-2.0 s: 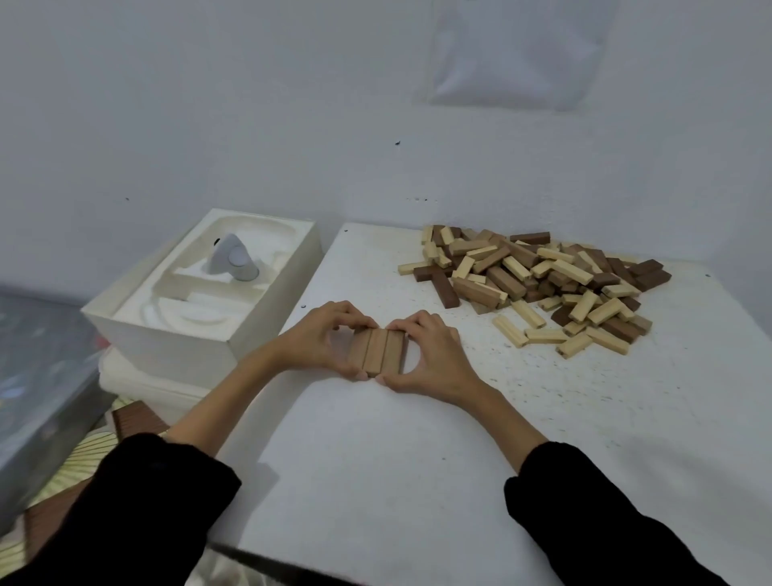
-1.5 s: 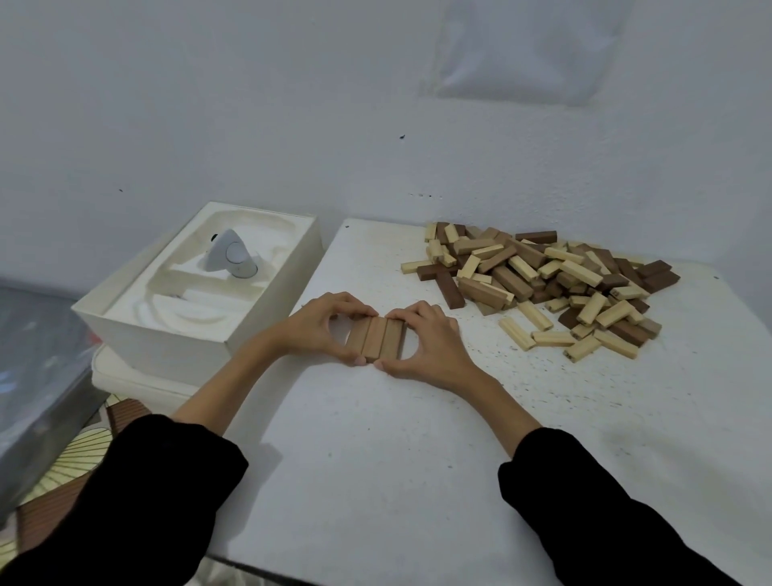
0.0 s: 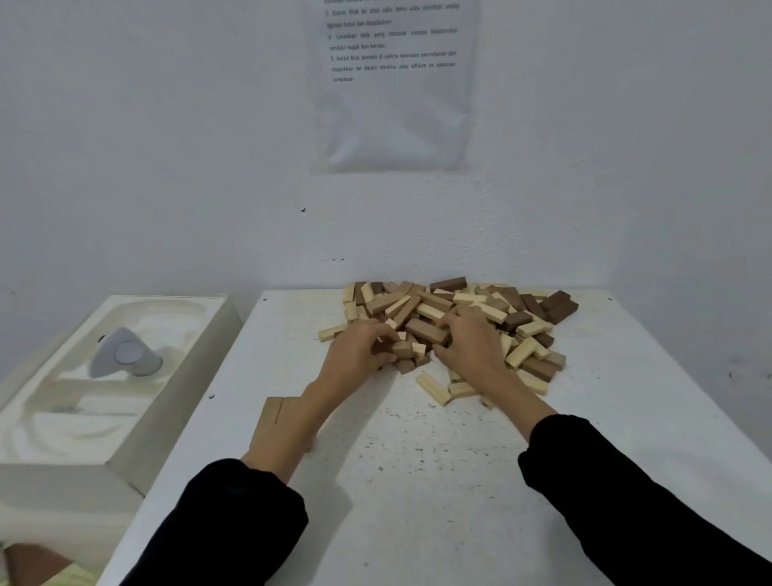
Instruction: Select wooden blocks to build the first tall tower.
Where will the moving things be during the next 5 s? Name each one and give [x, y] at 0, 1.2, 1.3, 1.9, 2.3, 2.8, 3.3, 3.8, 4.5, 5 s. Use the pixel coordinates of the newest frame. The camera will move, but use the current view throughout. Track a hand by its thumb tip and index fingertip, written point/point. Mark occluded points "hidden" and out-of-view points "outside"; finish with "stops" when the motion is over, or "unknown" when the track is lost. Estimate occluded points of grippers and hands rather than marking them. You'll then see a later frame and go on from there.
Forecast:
brown wooden block: [402, 349] [395, 491] [409, 503] [433, 500] [441, 492] [442, 492] [445, 494] [448, 490] stops
brown wooden block: [427, 331] [450, 440] [454, 458] [449, 466] stops
brown wooden block: hidden [460, 419] [463, 432] [446, 445] stops
left hand: [394, 354]/[397, 339] [400, 493]/[404, 474] [415, 503]/[419, 487] [430, 521]/[432, 468] [443, 507]/[433, 443] [447, 510]/[417, 415] [469, 551]/[410, 424] [438, 524]/[425, 419] [454, 552]/[410, 426] [437, 518]/[423, 411]
right hand: [432, 338]/[438, 320] [465, 460]/[456, 425] [468, 475]/[457, 439] [471, 443]/[452, 427] [460, 448]/[451, 430] [475, 434]/[463, 412] [498, 524]/[474, 431] [464, 528]/[462, 422] [473, 561]/[473, 435] [467, 519]/[465, 419]

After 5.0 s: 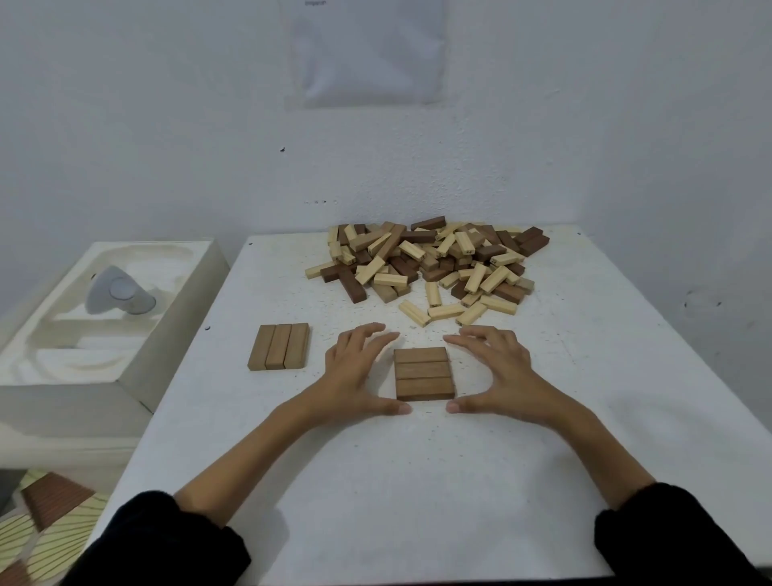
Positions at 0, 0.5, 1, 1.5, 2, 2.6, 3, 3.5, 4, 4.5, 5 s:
brown wooden block: [426, 389] [413, 381] [303, 340] [272, 349] stops
brown wooden block: [423, 370] [411, 362] [302, 323] [274, 333] stops
brown wooden block: [421, 355] [409, 347] [304, 310] [276, 321] stops
left hand: [416, 409]/[403, 329] [398, 393]/[401, 336] [282, 354]/[295, 304] [250, 358]/[270, 316] [255, 367]/[271, 315] [257, 368]/[270, 317] [259, 357]/[274, 302] [384, 297]/[384, 290] [439, 291]/[445, 285] [434, 293]/[444, 288] [394, 288]/[403, 281]
right hand: [441, 409]/[441, 333] [429, 395]/[425, 339] [316, 352]/[323, 304] [285, 360]/[296, 314] [285, 367]/[297, 313] [287, 364]/[300, 314] [295, 365]/[309, 301] [422, 321]/[432, 282] [505, 305]/[507, 292] [535, 281]/[539, 275] [546, 275]/[556, 264]

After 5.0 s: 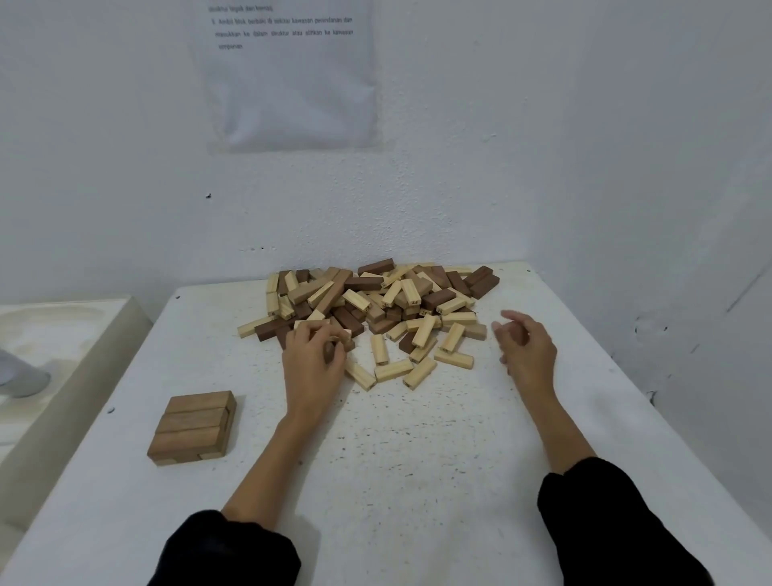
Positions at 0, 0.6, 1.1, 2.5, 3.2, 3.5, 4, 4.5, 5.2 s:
tan wooden block: hidden hidden hidden [355, 469] [351, 472] [350, 473] [353, 473] [345, 475] [337, 479]
tan wooden block: [472, 330] [490, 336] [459, 389] [381, 457] [377, 465] [378, 466] [379, 466] [370, 468] [363, 471]
reddish-brown wooden block: [515, 332] [526, 345] [507, 382] [428, 445] [399, 464] [401, 463] [400, 464] [393, 465] [386, 467]
left hand: [336, 345]/[346, 337] [343, 348]/[317, 322] [337, 357]/[330, 343] [377, 504]/[372, 413] [382, 511]/[376, 415] [366, 510]/[364, 424] [376, 507]/[369, 428] [371, 508]/[367, 430] [362, 511]/[363, 433]
right hand: [496, 322]/[506, 310] [496, 329]/[524, 303] [470, 370]/[472, 356] [395, 468]/[391, 400] [395, 516]/[393, 437] [406, 506]/[399, 422] [395, 502]/[387, 421] [383, 505]/[377, 427] [369, 507]/[368, 429]

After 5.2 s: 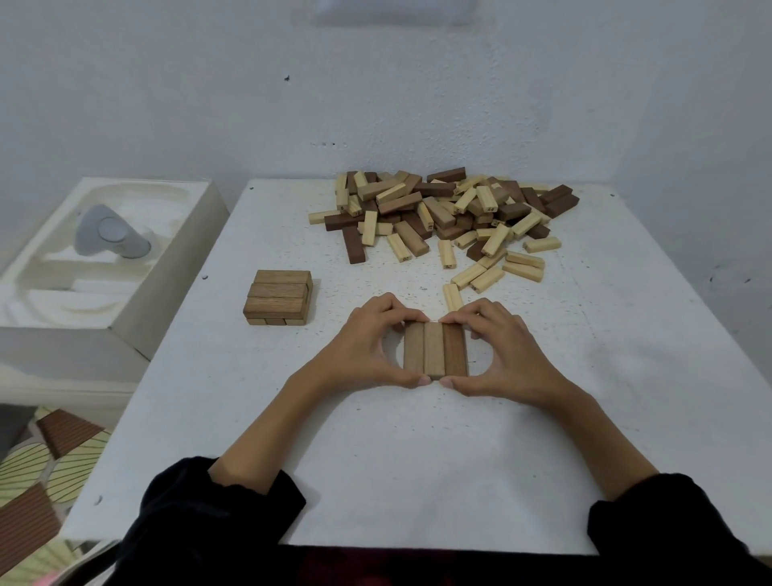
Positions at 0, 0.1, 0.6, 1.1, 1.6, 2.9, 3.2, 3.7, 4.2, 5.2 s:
tan wooden block: [414, 349] [411, 347] [318, 288] [254, 281] [254, 285] stops
tan wooden block: [434, 349] [433, 347] [340, 287] [274, 281] stops
reddish-brown wooden block: [455, 349] [453, 347] [361, 286] [292, 280] [293, 283] stops
left hand: [433, 379]/[433, 320] [430, 376]/[431, 317] [331, 312]/[341, 258] [264, 305]/[278, 256] [267, 307]/[279, 258] [265, 309]/[277, 260] [264, 310]/[275, 259] [278, 243]/[277, 222] [419, 287]/[424, 276] [424, 243]/[409, 227]
right hand: [440, 377]/[436, 319] [437, 375]/[434, 315] [343, 312]/[348, 258] [272, 304]/[285, 255] [272, 306]/[285, 257] [290, 308]/[298, 257] [289, 307]/[298, 256] [323, 287]/[337, 242] [468, 280]/[464, 260] [502, 210]/[513, 187]

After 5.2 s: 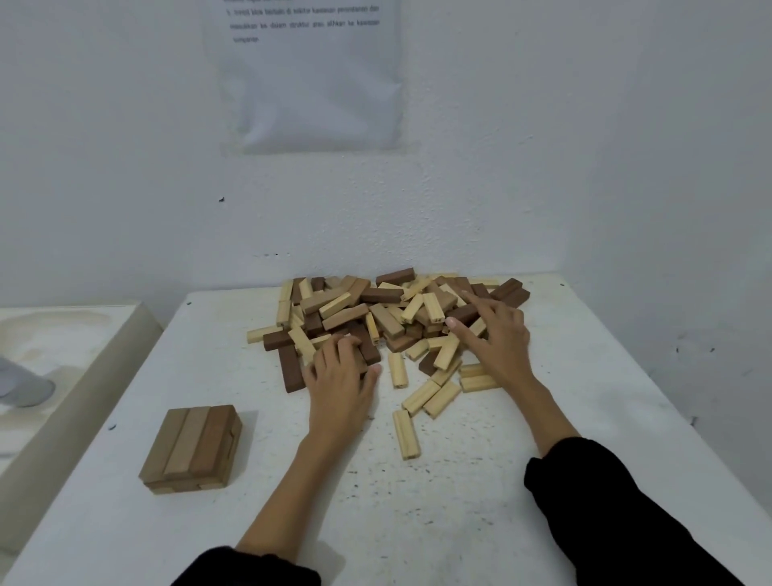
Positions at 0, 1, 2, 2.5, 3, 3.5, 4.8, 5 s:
tan wooden block with a dark knot: hidden [362, 363] [314, 520] [324, 529] [332, 535] [341, 533] [368, 497] [366, 506]
tan wooden block: hidden [455, 300] [360, 549] [360, 549] [361, 545] [362, 544] [368, 524] [367, 532]
dark brown wooden block: hidden [468, 314] [395, 526] [390, 551] [382, 551] [385, 569] [369, 573] [365, 580]
left hand: [373, 357]/[356, 340] [393, 370]/[361, 335] [334, 579]/[337, 463] outside/[356, 481] outside/[361, 490] outside/[372, 492] outside/[332, 472] outside/[332, 458]
right hand: [450, 321]/[461, 290] [451, 314]/[454, 285] [375, 549]/[354, 465] outside/[362, 479] outside/[385, 489] [401, 561]/[391, 476] [369, 578]/[417, 510] outside/[400, 467]

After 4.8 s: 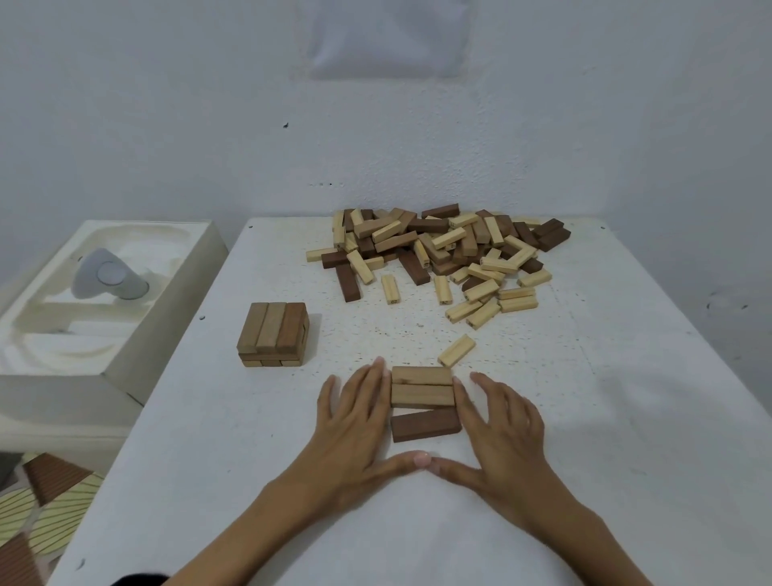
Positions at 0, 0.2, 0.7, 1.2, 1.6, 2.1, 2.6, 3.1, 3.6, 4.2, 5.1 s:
tan wooden block with a dark knot: [422, 376] [423, 378] [423, 378] [425, 379] [426, 379] [420, 378] [328, 310] [267, 297] [270, 304] stops
tan wooden block: [422, 395] [424, 397] [424, 397] [426, 396] [427, 397] [422, 396] [326, 328] [265, 311] [268, 317] stops
dark brown wooden block: [426, 424] [426, 423] [426, 423] [428, 419] [429, 419] [422, 419] [323, 348] [261, 329] [263, 334] stops
left hand: [426, 463]/[392, 357] [412, 455]/[390, 348] [412, 445]/[386, 344] [428, 478]/[389, 367] [418, 443]/[410, 358] [408, 437]/[403, 366] [309, 364]/[311, 303] [249, 344]/[258, 286] [247, 350]/[259, 291] [266, 331]/[278, 281] [379, 296]/[365, 268]
right hand: [423, 431]/[456, 400] [453, 454]/[448, 359] [448, 459]/[453, 351] [435, 431]/[456, 391] [447, 446]/[445, 357] [443, 438]/[438, 364] [344, 366]/[351, 300] [276, 342]/[293, 288] [282, 348]/[298, 294] [308, 338]/[323, 277] [436, 310]/[432, 293]

